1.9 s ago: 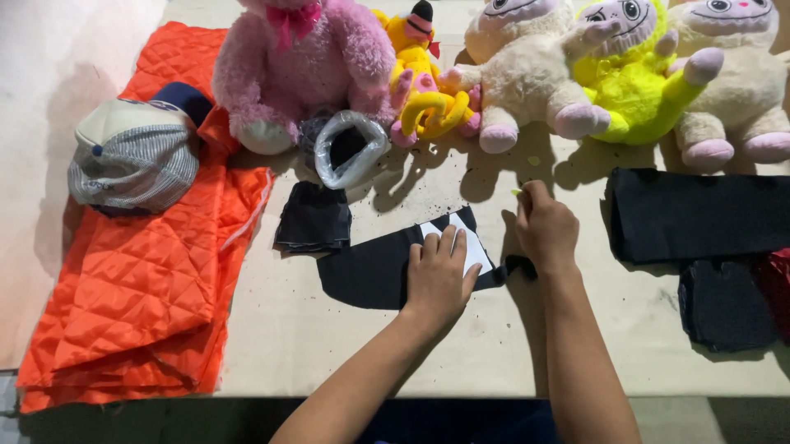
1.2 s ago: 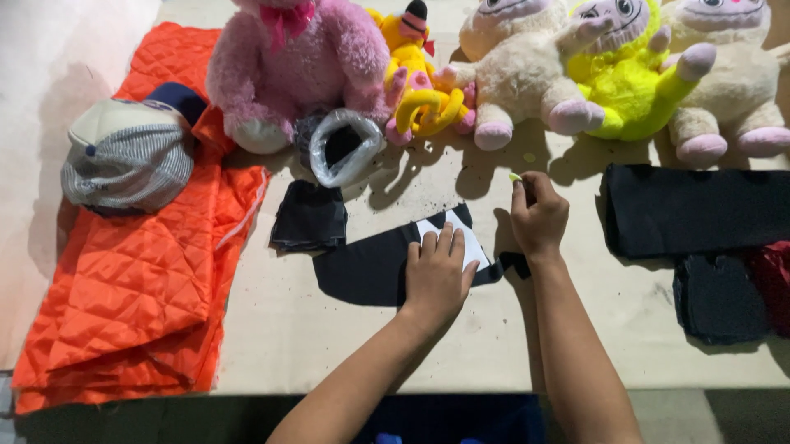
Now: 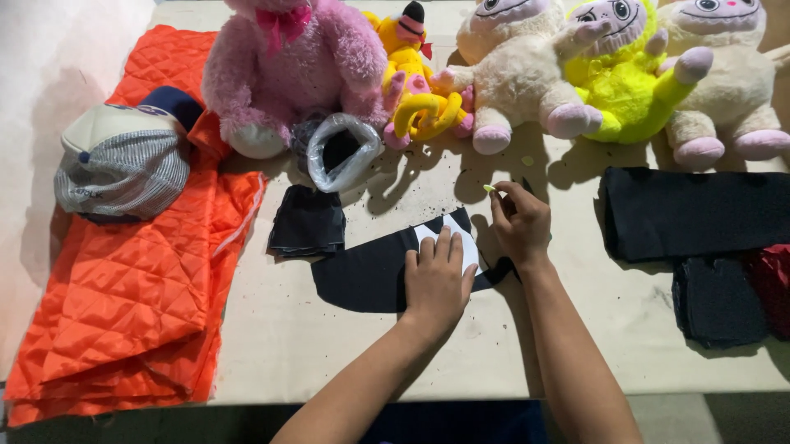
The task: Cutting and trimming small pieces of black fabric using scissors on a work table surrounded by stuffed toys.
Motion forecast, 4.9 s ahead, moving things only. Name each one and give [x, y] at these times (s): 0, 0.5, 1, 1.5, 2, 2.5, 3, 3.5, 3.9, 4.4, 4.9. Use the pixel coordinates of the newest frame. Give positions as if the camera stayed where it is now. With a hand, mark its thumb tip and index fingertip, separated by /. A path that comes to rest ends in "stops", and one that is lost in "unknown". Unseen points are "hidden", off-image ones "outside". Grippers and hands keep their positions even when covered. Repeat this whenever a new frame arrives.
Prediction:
yellow tailor's chalk: [489, 189] [483, 193] [480, 197] [470, 228] [467, 229] [449, 212] [469, 213] [464, 225] [447, 206] [462, 198] [437, 223]
left hand: [476, 266]/[457, 239] [476, 267]/[456, 238] [476, 266]/[459, 238] [471, 267]/[458, 237] [463, 275]/[459, 239] [456, 283]/[457, 259] [468, 271]/[461, 242] [467, 274]/[460, 241] [459, 278]/[456, 270] [460, 275]/[457, 241] [447, 287]/[436, 254]
right hand: [495, 193]/[492, 190] [486, 193]/[486, 191] [488, 195]/[485, 193] [474, 226]/[479, 229] [474, 231]/[481, 233] [455, 208]/[462, 213] [474, 212]/[477, 212] [468, 225]/[475, 228] [455, 198]/[456, 201] [468, 201]/[464, 197] [443, 226]/[439, 226]

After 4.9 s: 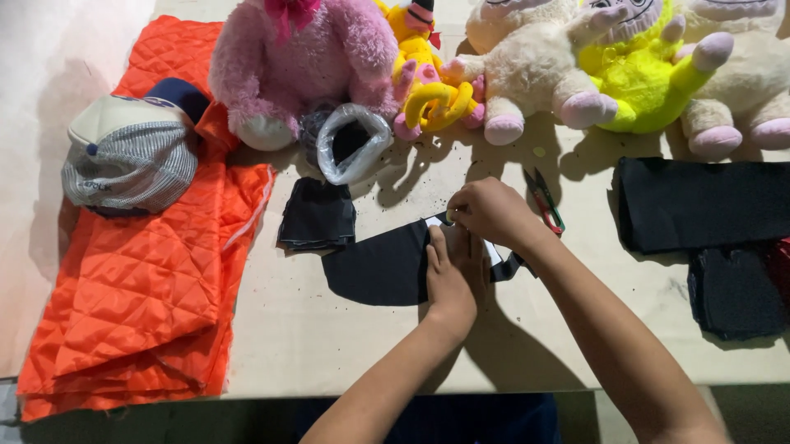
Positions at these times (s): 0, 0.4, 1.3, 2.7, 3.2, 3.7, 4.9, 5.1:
yellow tailor's chalk: [449, 215] [446, 220] hidden hidden hidden hidden hidden [505, 258]
left hand: [460, 278]/[448, 245] [466, 274]/[464, 233] [470, 261]/[454, 236] [491, 259]/[471, 237] [493, 260]/[474, 232] [491, 259]/[471, 236] [476, 258]/[474, 227] [465, 260]/[473, 229]
right hand: [455, 217]/[451, 217] [453, 223]/[454, 227] [448, 206]/[446, 212] [463, 207]/[458, 215] [465, 209]/[464, 220] [469, 211]/[469, 223] [510, 225]/[501, 220] [514, 257]/[507, 253]

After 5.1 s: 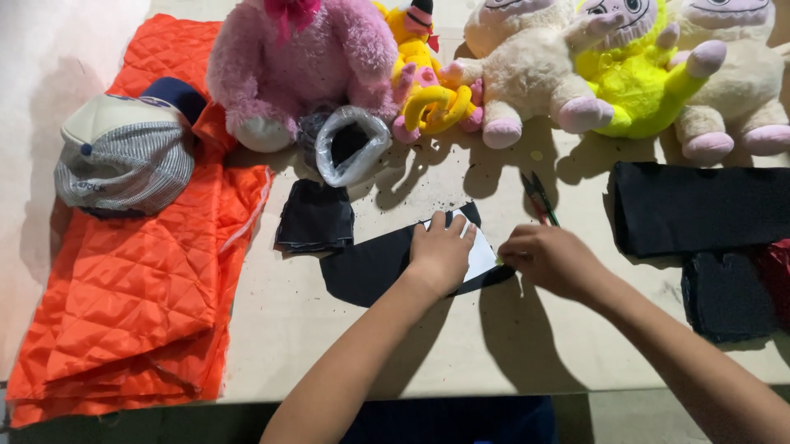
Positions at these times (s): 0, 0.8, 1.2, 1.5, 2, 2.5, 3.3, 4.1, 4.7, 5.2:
yellow tailor's chalk: [500, 260] hidden hidden hidden hidden [447, 287] hidden [514, 258] hidden hidden
left hand: [460, 262]/[468, 231] [463, 247]/[470, 234] [459, 244]/[472, 234] [458, 244]/[471, 234] [452, 245]/[472, 231] [458, 244]/[473, 232] [455, 243]/[472, 231] [452, 246]/[472, 232] stops
right hand: [509, 260]/[503, 256] [518, 268]/[511, 267] [516, 268]/[508, 271] [520, 266]/[512, 269] [496, 275]/[490, 278] [463, 285]/[460, 290] [495, 275]/[489, 278] [529, 258]/[524, 259] [508, 274]/[501, 273] [524, 253]/[520, 249]

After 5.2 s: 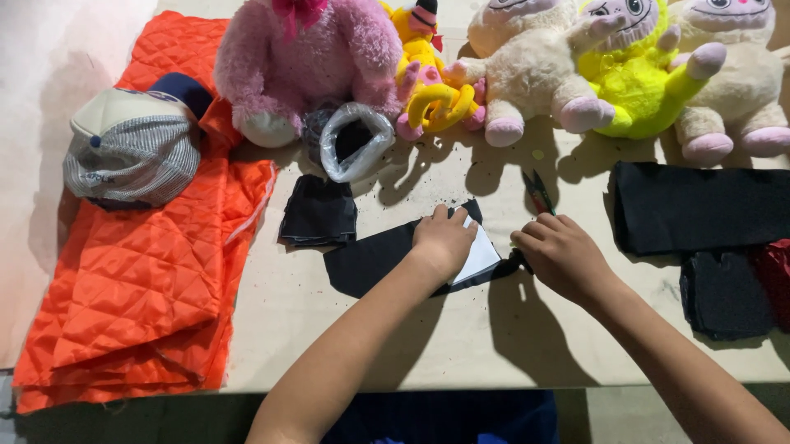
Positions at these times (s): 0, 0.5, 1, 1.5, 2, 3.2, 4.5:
yellow tailor's chalk: hidden [511, 251] [509, 252] [507, 254] [506, 235] hidden hidden
left hand: [452, 245]/[469, 229] [462, 255]/[463, 238] [463, 258]/[466, 240] [465, 258]/[465, 244] [484, 278]/[470, 245] [471, 289]/[475, 261] [467, 291]/[474, 257]
right hand: [525, 250]/[521, 246] [521, 253]/[512, 246] [513, 258]/[505, 254] [511, 251]/[507, 246] [511, 237]/[509, 228] [455, 258]/[456, 274] [440, 207]/[435, 215]

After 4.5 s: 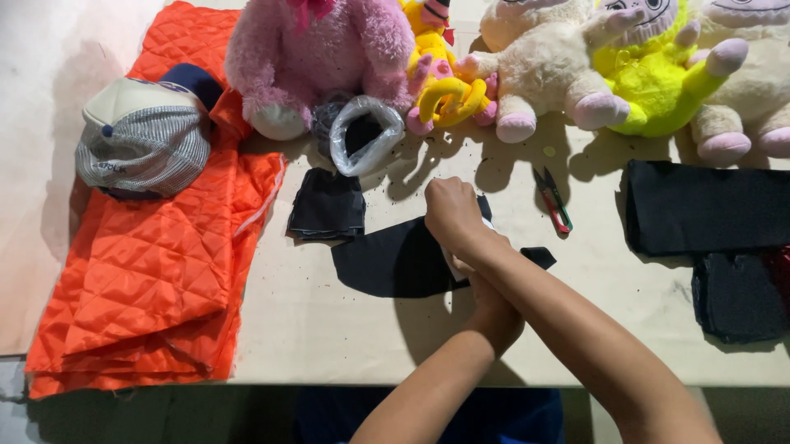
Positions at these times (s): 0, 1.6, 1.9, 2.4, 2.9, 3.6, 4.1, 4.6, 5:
yellow tailor's chalk: hidden hidden [500, 173] [475, 200] [442, 194] [395, 186] stops
white paper template: [468, 242] [468, 242] [474, 248] [401, 196] [404, 190] stops
red and green thread snips: [553, 201] [553, 201] [553, 201] [553, 201] [550, 195] [524, 188] [483, 216] [497, 198] [493, 208]
left hand: [471, 292]/[479, 257] [489, 257]/[475, 233] [493, 263]/[482, 239] [451, 201]/[450, 185] [410, 182]/[411, 170] [459, 224]/[461, 211] [434, 195]/[425, 192] [466, 217]/[457, 201] [457, 214]/[466, 200]
right hand: [445, 206]/[441, 214] [446, 261]/[449, 259] [503, 174]/[502, 164] [483, 199]/[480, 198] [543, 202]/[564, 193] [531, 192]/[521, 195] [461, 224]/[468, 221] [474, 213]/[477, 204] [475, 215]/[477, 209]

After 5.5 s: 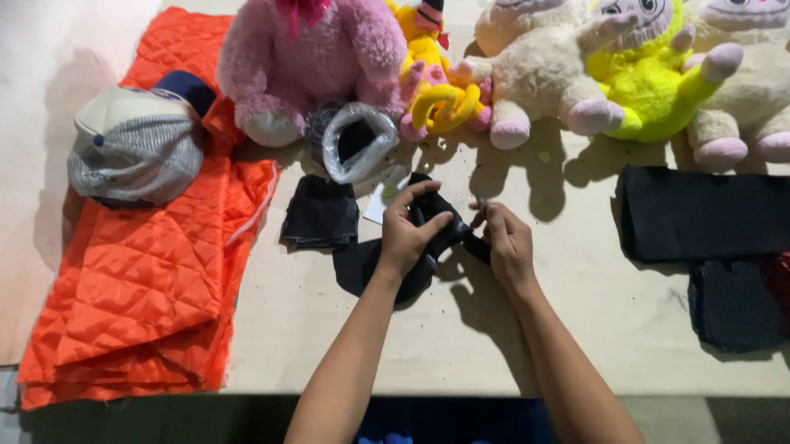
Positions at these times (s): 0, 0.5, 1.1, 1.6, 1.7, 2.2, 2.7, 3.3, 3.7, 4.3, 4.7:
red and green thread snips: [484, 215] [467, 214] [467, 215] [467, 215] [466, 214] [467, 216] [474, 210] [465, 218] [462, 216] [470, 211] [462, 216]
left hand: [451, 213]/[437, 179] [454, 213]/[437, 176] [455, 213]/[439, 176] [455, 214]/[439, 178] [456, 215]/[440, 177] [457, 216]/[441, 178] [447, 206]/[446, 183] [457, 224]/[453, 187] [455, 219]/[447, 179] [460, 220]/[450, 181] [460, 222]/[453, 182]
right hand: [491, 206]/[471, 205] [470, 209]/[459, 216] [472, 210]/[459, 223] [473, 208]/[461, 222] [470, 209]/[458, 221] [471, 210]/[461, 222] [477, 203]/[466, 213] [469, 212]/[462, 232] [466, 213]/[460, 221] stops

